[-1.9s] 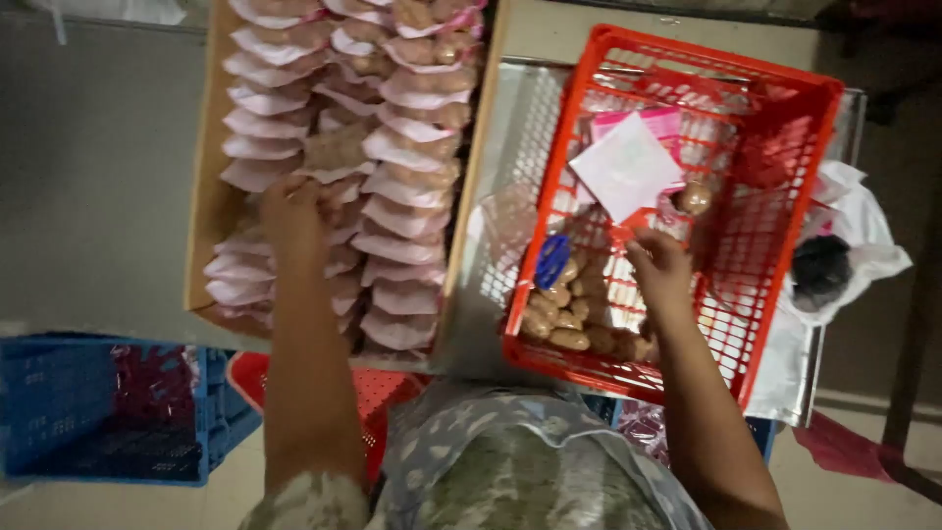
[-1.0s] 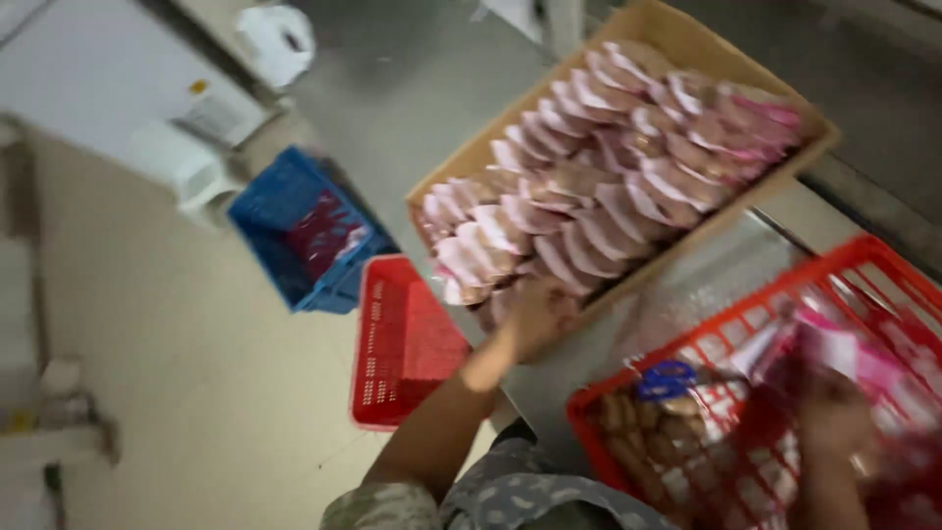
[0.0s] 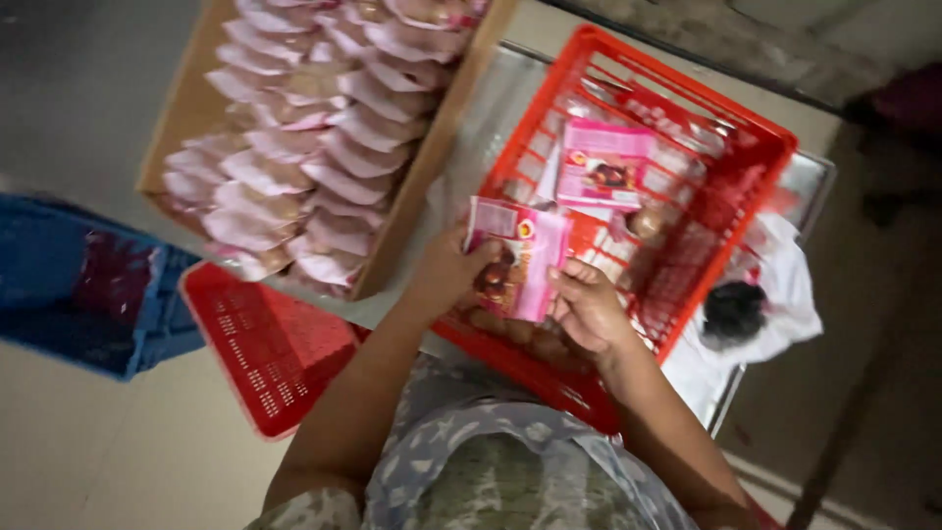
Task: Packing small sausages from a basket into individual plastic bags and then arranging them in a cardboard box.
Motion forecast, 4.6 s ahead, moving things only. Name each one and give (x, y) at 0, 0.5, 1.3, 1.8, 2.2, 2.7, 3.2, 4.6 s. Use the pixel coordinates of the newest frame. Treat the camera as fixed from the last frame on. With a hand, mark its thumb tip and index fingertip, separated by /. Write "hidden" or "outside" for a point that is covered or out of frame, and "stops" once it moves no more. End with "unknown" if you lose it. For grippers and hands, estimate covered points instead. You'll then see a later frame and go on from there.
pink and white plastic bag: (518, 259) (571, 272) (611, 318) (694, 384) (710, 405) (659, 316) (593, 268) (576, 269)
string of small brown sausages: (520, 317) (520, 317) (520, 317) (556, 335) (578, 333) (536, 278) (545, 320) (561, 273)
left hand: (502, 241)/(495, 243) (568, 296)/(561, 275) (597, 290)/(606, 273) (552, 359)/(557, 338) (578, 345)/(568, 338) (566, 257)/(570, 257) (562, 311)/(593, 310) (536, 274)/(530, 276)
right hand: (548, 272)/(545, 273) (572, 265)/(575, 281) (640, 338)/(642, 310) (745, 413)/(760, 399) (774, 432)/(791, 416) (692, 318)/(714, 295) (610, 268)/(616, 247) (530, 284)/(541, 269)

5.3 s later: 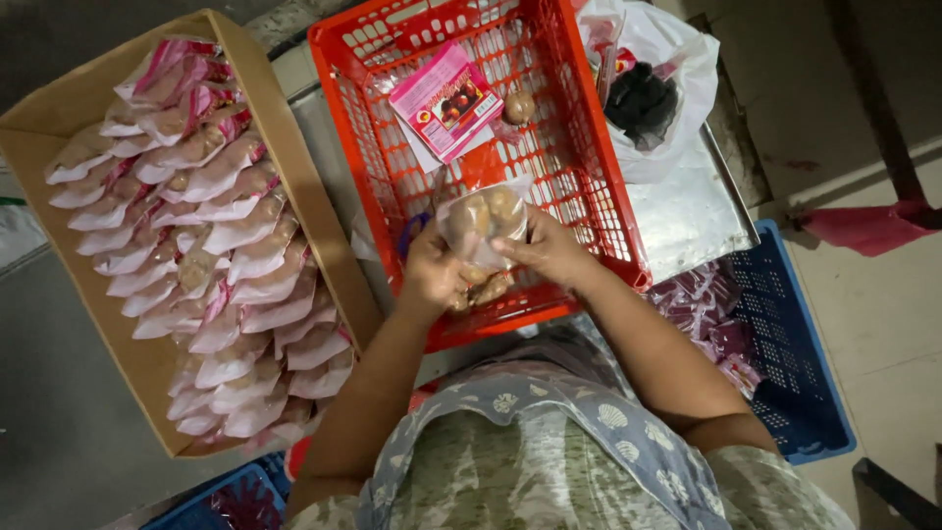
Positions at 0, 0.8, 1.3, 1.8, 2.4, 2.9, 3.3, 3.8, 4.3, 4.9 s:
pink and white plastic bag: (483, 224) (506, 215) (495, 218) (495, 208) (502, 211) (498, 214) (495, 204) (491, 217) (485, 218) (503, 214)
string of small brown sausages: (484, 224) (509, 214) (501, 218) (500, 209) (507, 211) (509, 214) (498, 205) (496, 216) (490, 221) (506, 220)
left hand: (483, 234)/(471, 218) (470, 249)/(471, 240) (468, 247)/(468, 242) (474, 232)/(466, 210) (462, 197)/(450, 170) (455, 183)/(449, 141) (437, 167)/(422, 148) (469, 186)/(468, 205) (471, 188)/(463, 194) (474, 221)/(466, 212)
right hand: (497, 250)/(493, 215) (506, 241)/(505, 202) (504, 232)/(494, 217) (505, 225)/(488, 206) (511, 228)/(505, 196) (533, 212)/(500, 192) (544, 180)/(492, 172) (548, 179)/(475, 187) (537, 198)/(477, 190) (549, 182)/(495, 182)

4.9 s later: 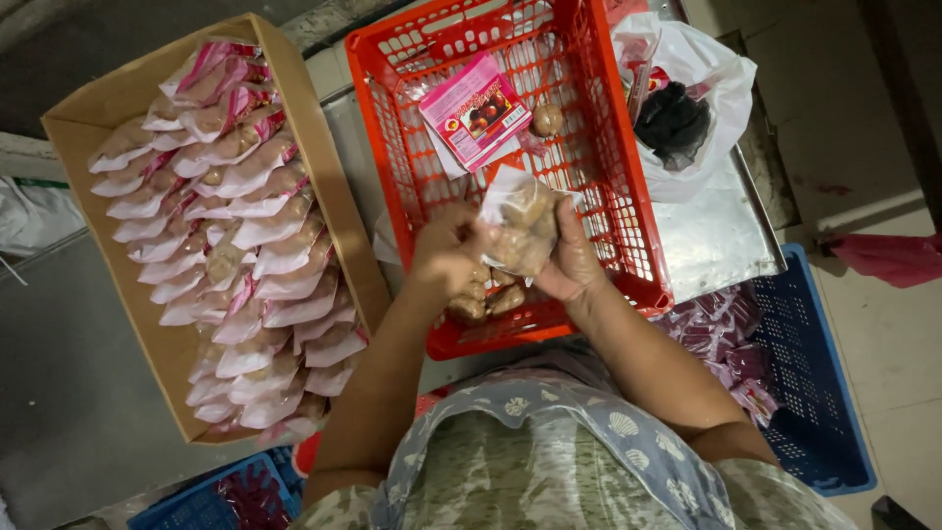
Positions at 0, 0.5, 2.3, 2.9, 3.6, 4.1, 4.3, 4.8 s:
pink and white plastic bag: (520, 224) (516, 235) (226, 236) (208, 237) stops
string of small brown sausages: (523, 230) (521, 238) (227, 240) (208, 235) stops
pink and white plastic bag: (475, 110) (475, 110) (475, 110) (475, 110) (472, 108) (461, 143) (428, 180) (479, 246)
left hand: (491, 229)/(483, 220) (517, 200)/(484, 187) (239, 256)/(217, 264) (265, 307)/(262, 295) (314, 272)/(313, 262) (436, 205)/(405, 180) (458, 188)/(434, 173) (474, 234)/(473, 231)
right hand: (568, 194)/(514, 192) (568, 196)/(510, 199) (538, 207)/(535, 198) (453, 157)/(459, 127) (485, 130)/(483, 126) (467, 148)/(464, 152) (443, 239)/(438, 222) (509, 237)/(510, 238)

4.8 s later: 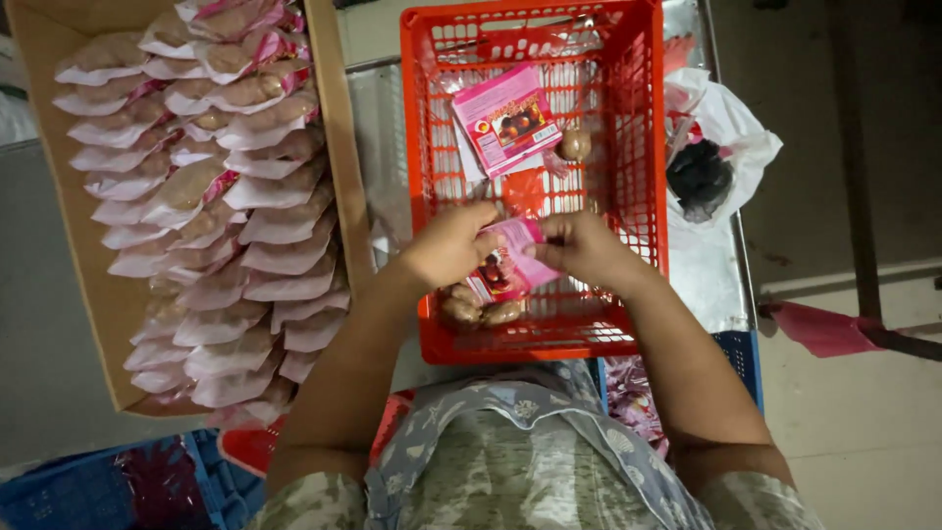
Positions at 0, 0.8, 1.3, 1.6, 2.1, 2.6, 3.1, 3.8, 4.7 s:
pink and white plastic bag: (508, 259) (536, 242) (558, 223) (571, 200) (595, 255) (592, 268) (596, 260) (586, 225) (588, 228)
string of small brown sausages: (478, 309) (478, 309) (478, 309) (478, 309) (499, 299) (493, 302) (485, 264) (530, 281) (516, 297)
left hand: (498, 245)/(496, 241) (538, 257)/(527, 237) (548, 232)/(542, 218) (576, 224)/(571, 194) (485, 314)/(491, 305) (507, 285)/(499, 281) (500, 275)/(518, 247) (537, 309)/(565, 269) (548, 275)/(550, 260)
right hand: (530, 254)/(530, 255) (520, 239)/(526, 241) (574, 214)/(579, 221) (581, 215)/(588, 184) (626, 234)/(619, 219) (619, 248)/(613, 235) (624, 243)/(618, 219) (580, 232)/(570, 219) (566, 237)/(556, 231)

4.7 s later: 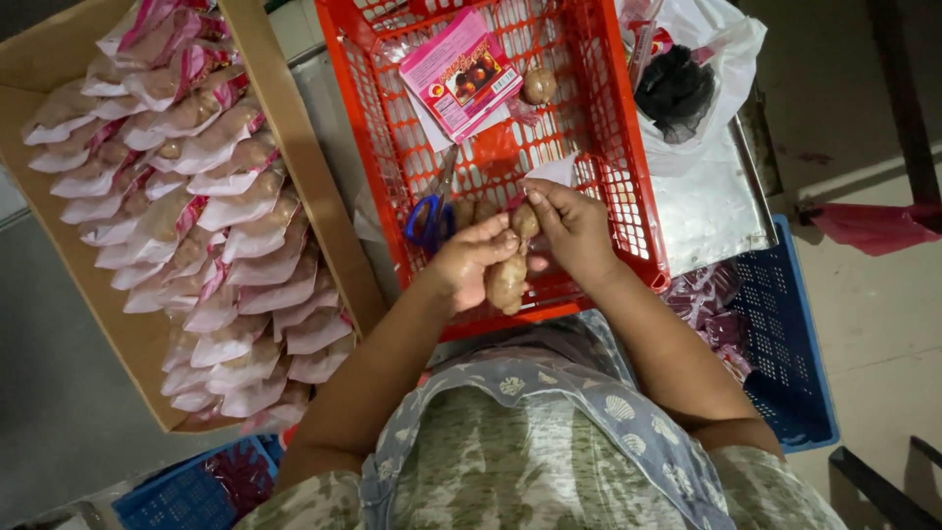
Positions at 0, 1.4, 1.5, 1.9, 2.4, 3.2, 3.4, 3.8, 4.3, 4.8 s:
pink and white plastic bag: (545, 184) (483, 213) (488, 209) (489, 212) (495, 210) (503, 211) (504, 213) (503, 209) (503, 211) (512, 214)
string of small brown sausages: (511, 265) (485, 216) (491, 213) (490, 212) (499, 207) (510, 212) (512, 214) (510, 212) (514, 214) (520, 220)
left hand: (523, 241)/(525, 223) (461, 199)/(470, 195) (469, 210)/(466, 198) (479, 209)/(470, 192) (478, 208)/(468, 187) (480, 255)/(483, 223) (478, 262)/(474, 219) (500, 248)/(493, 237) (483, 250)/(483, 246) (502, 202)/(471, 175)
right hand: (531, 197)/(520, 192) (504, 207)/(509, 190) (546, 174)/(561, 142) (472, 259)/(491, 197) (488, 246)/(499, 201) (513, 191)/(505, 194) (518, 189)/(505, 198) (525, 189)/(507, 209) (535, 179)/(507, 188) (531, 205)/(521, 204)

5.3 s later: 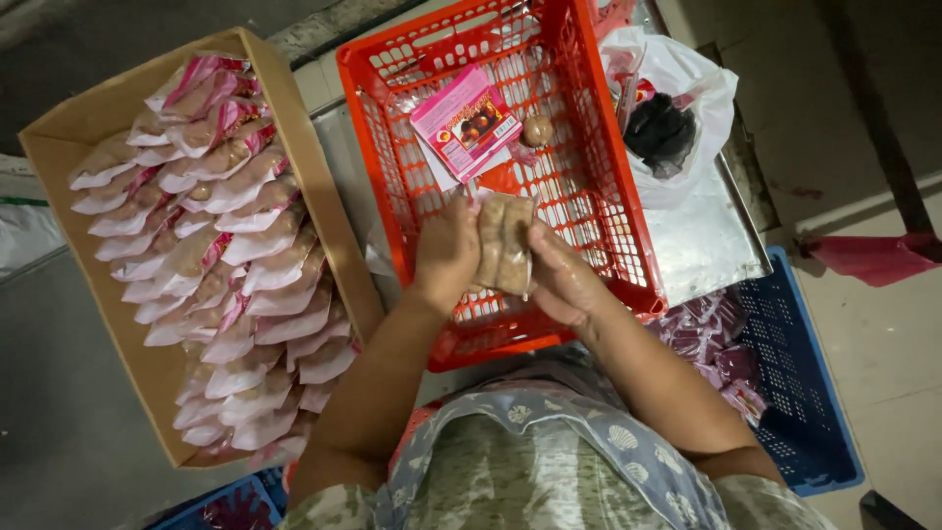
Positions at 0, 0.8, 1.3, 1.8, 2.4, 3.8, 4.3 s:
pink and white plastic bag: (500, 243) (506, 220) (497, 229) (503, 244) (483, 251) (174, 226) (173, 232)
string of small brown sausages: (503, 244) (517, 230) (509, 237) (505, 250) (487, 254) (175, 223) (174, 228)
left hand: (480, 211)/(471, 214) (470, 257)/(459, 230) (448, 236)/(433, 222) (496, 216)/(480, 222) (465, 216)/(466, 206) (183, 253)/(181, 264) (267, 296)/(260, 290)
right hand: (540, 215)/(498, 202) (539, 215)/(511, 206) (548, 204)/(507, 204) (523, 214)/(500, 219) (481, 276)/(468, 240) (466, 183)/(469, 148) (460, 172)/(460, 145)

